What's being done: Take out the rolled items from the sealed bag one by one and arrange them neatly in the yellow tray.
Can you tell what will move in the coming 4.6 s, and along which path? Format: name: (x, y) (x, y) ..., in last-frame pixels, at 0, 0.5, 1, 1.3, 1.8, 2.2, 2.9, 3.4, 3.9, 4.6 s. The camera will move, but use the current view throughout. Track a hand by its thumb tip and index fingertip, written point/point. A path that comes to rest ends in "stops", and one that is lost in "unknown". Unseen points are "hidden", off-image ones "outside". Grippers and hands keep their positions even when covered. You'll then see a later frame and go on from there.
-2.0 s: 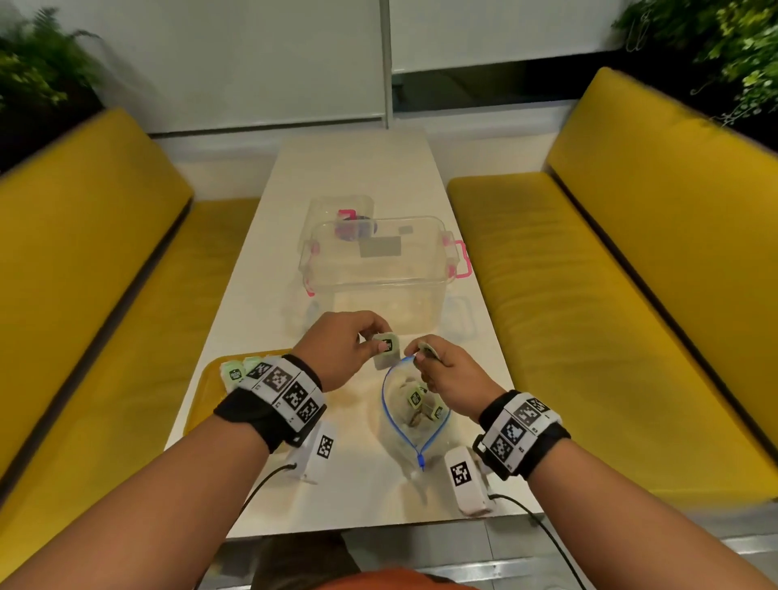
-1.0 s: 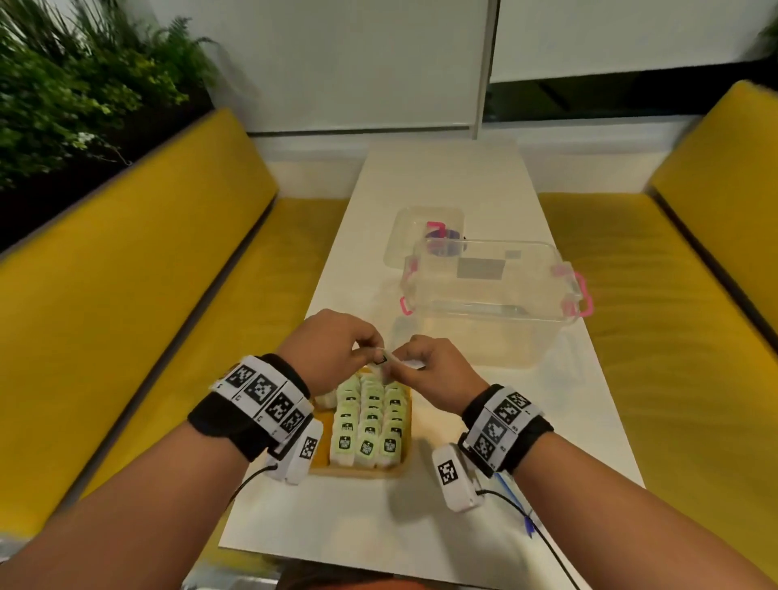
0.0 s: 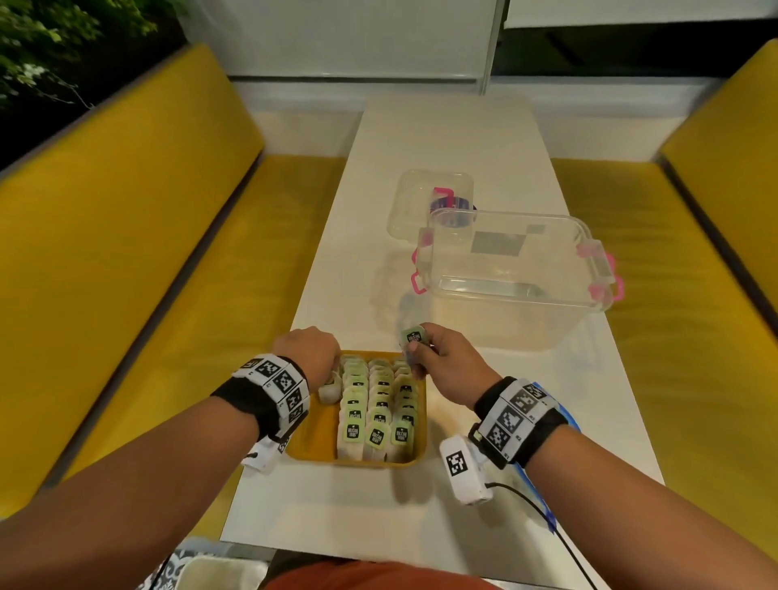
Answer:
clear zip bag with blue seal: (535, 487) (535, 487) (535, 487) (535, 487) (535, 487) (535, 487) (555, 466) (550, 456) (552, 440) (547, 444)
small pale green rolled packet: (415, 337) (395, 349) (378, 348) (328, 382) (330, 390) stops
left hand: (331, 366)/(332, 365) (389, 343)/(390, 335) (363, 338)/(366, 335) (309, 376)/(316, 382) (319, 370)/(321, 374) (354, 354)/(354, 348) (511, 429)/(523, 398) (510, 433)/(508, 397) (515, 412)/(504, 405) (494, 436)/(499, 398)
right hand: (410, 341)/(410, 354) (386, 361)/(391, 366) (402, 350)/(397, 347) (413, 374)/(422, 350) (419, 382)/(416, 363) (453, 367)/(449, 352) (574, 452)/(556, 424) (552, 442)/(549, 412) (578, 448)/(548, 420) (582, 457)/(564, 413)

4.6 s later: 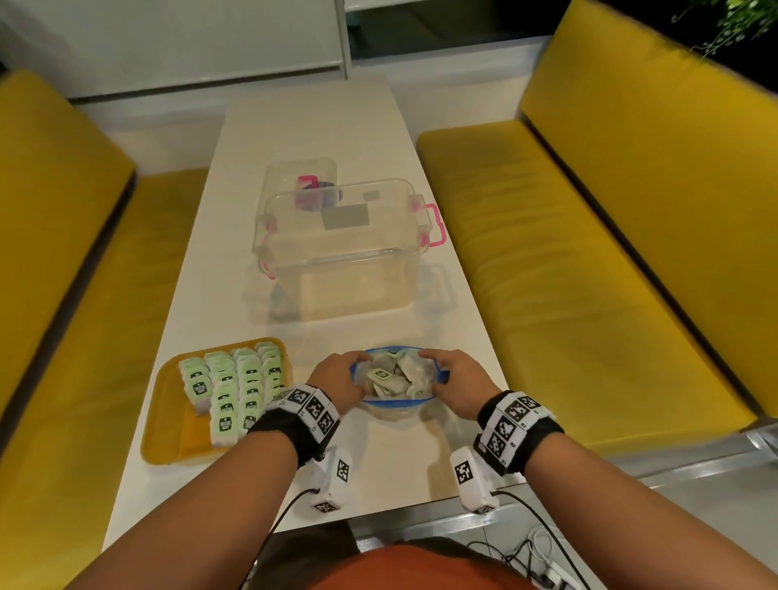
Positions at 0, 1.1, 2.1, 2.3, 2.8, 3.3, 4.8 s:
clear zip bag with blue seal: (396, 383) (394, 397) (399, 401) (398, 401) (370, 404) stops
small pale green rolled packet: hidden hidden hidden hidden (376, 390) (371, 345) (242, 317)
small pale green rolled packet: hidden hidden hidden hidden hidden (386, 337) (279, 314)
small pale green rolled packet: hidden (408, 383) (422, 360) (431, 356) (413, 352) (395, 330) (290, 312)
left hand: (362, 391)/(366, 356) (387, 395)/(365, 389) (388, 404)/(384, 389) (384, 404)/(383, 389) (377, 367)/(376, 376) (373, 327)/(376, 324) (246, 299)/(245, 301)
right hand: (435, 387)/(418, 354) (411, 402)/(406, 366) (409, 374)/(423, 377) (409, 361)/(418, 378) (413, 358)/(401, 368) (364, 357)/(367, 339) (257, 332)/(270, 332)

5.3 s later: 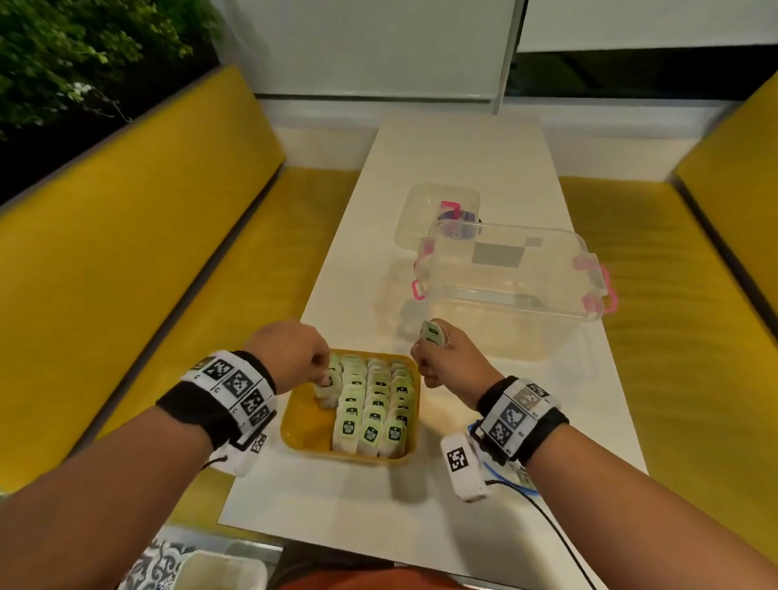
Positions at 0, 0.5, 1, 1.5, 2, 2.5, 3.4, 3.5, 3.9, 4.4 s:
small pale green rolled packet: (432, 333) (425, 346) (418, 360) (408, 354) (405, 344) (322, 396) (320, 402) (320, 402) hidden hidden
small pale green rolled packet: (438, 328) (433, 336) (429, 345) (437, 353) (433, 348) (415, 352) (387, 359) (381, 360) (370, 373) (316, 405)
left hand: (332, 372)/(321, 368) (326, 380)/(319, 378) (367, 358)/(356, 351) (402, 342)/(405, 341) (403, 330)/(403, 332) (315, 377)/(322, 383) (340, 359)/(339, 358) (360, 347)/(357, 349) (368, 359)/(368, 360) (309, 383)/(310, 385)
right hand: (417, 352)/(425, 342) (399, 362)/(418, 356) (393, 375)/(406, 364) (396, 376)/(408, 368) (397, 355)/(413, 361) (423, 357)/(425, 353) (389, 365)/(387, 373) (382, 367)/(382, 376) (367, 382)/(372, 388) (405, 383)/(415, 367)

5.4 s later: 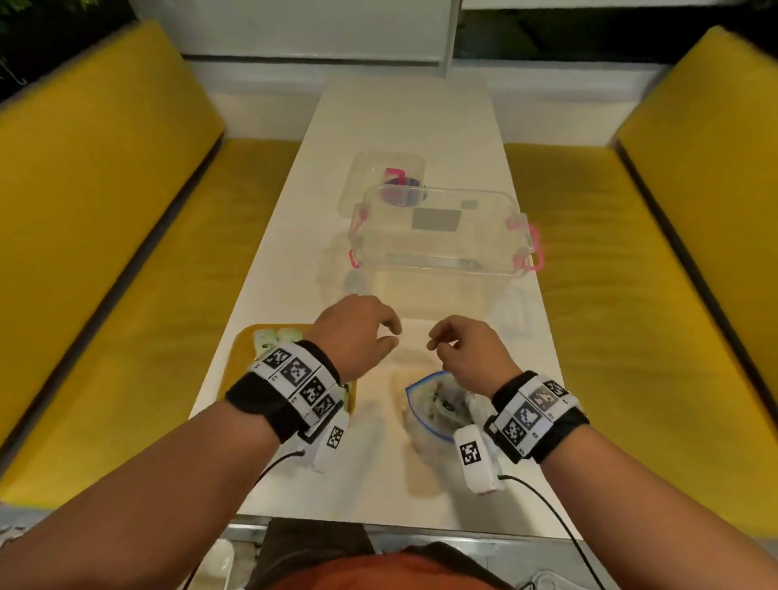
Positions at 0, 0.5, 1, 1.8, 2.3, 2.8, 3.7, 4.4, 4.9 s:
clear zip bag with blue seal: (439, 410) (483, 416) (472, 416) (484, 389) stops
small pale green rolled packet: hidden hidden hidden hidden (471, 400) (501, 370) (382, 349) (276, 337) (252, 398)
small pale green rolled packet: hidden hidden hidden (509, 373) (518, 384) (526, 369) (411, 352) (337, 329) (320, 334)
left hand: (395, 334)/(396, 328) (441, 390)/(465, 369) (445, 403)/(446, 378) (506, 377)/(506, 371) (460, 389)/(457, 387) (485, 363)/(481, 365) (377, 335)/(383, 334) (277, 332)/(278, 332) (250, 379)/(257, 389)
right hand: (446, 347)/(430, 341) (484, 428)/(479, 375) (493, 415)/(478, 383) (496, 376)/(493, 384) (503, 378)/(493, 393) (495, 363)/(492, 355) (378, 354)/(380, 353) (326, 338)/(323, 323) (324, 336)/(320, 342)

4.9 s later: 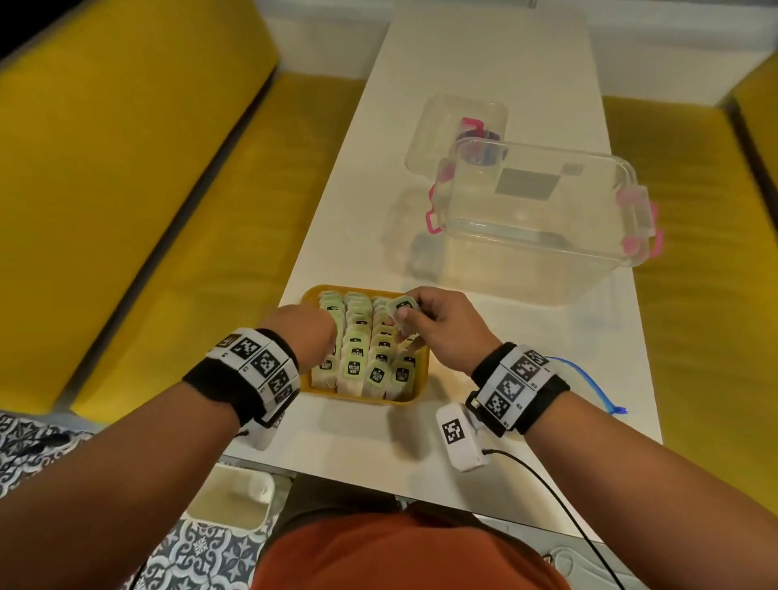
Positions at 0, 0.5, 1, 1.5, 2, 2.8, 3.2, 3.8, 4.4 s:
clear zip bag with blue seal: (581, 389) (581, 389) (581, 389) (581, 389) (581, 389) (553, 414) (555, 421) (556, 420) (546, 398)
small pale green rolled packet: (402, 308) (390, 311) (375, 318) (314, 379) (323, 372) (331, 373) stops
left hand: (318, 343)/(323, 353) (372, 322)/(366, 308) (367, 305)/(372, 305) (300, 359)/(314, 369) (318, 350)/(330, 351) (544, 397)/(539, 394) (557, 397)/(543, 404) (601, 373)/(581, 392) (562, 386)/(540, 387)
right hand: (402, 309)/(398, 315) (389, 318)/(390, 330) (373, 328)/(376, 339) (423, 329)/(431, 304) (423, 328)/(428, 307) (581, 420)/(579, 408) (582, 437)/(582, 412) (573, 416)/(582, 370) (642, 400)/(623, 392)

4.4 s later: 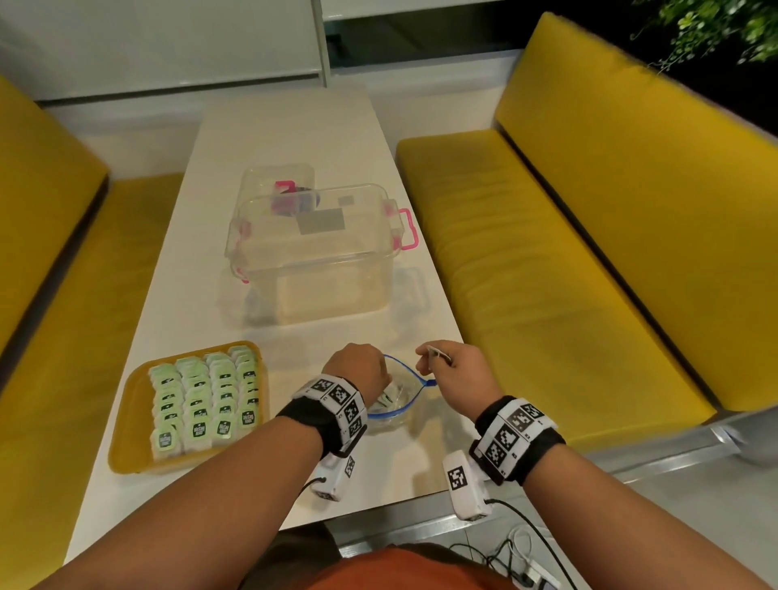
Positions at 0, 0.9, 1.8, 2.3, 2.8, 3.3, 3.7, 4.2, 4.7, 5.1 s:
small pale green rolled packet: hidden (369, 360) (252, 349) (234, 425) (242, 422) stops
small pale green rolled packet: (438, 354) (415, 345) (278, 350) (271, 344) (262, 354) (233, 357) (183, 430) (214, 432) stops
left hand: (386, 371)/(371, 379) (364, 346)/(367, 343) (237, 343)/(245, 340) (217, 416)/(231, 417) (245, 397)/(244, 377) (226, 350)/(230, 346) (167, 413)/(185, 420) (208, 422)/(218, 415) (321, 357)/(328, 353) (381, 396)/(370, 389)
right hand: (434, 356)/(416, 356) (412, 348)/(394, 352) (254, 362)/(259, 361) (277, 352)/(273, 354) (270, 364)/(269, 351) (237, 372)/(246, 372) (244, 385)/(261, 365) (256, 386)/(261, 363) (349, 351)/(342, 344) (401, 409)/(397, 383)

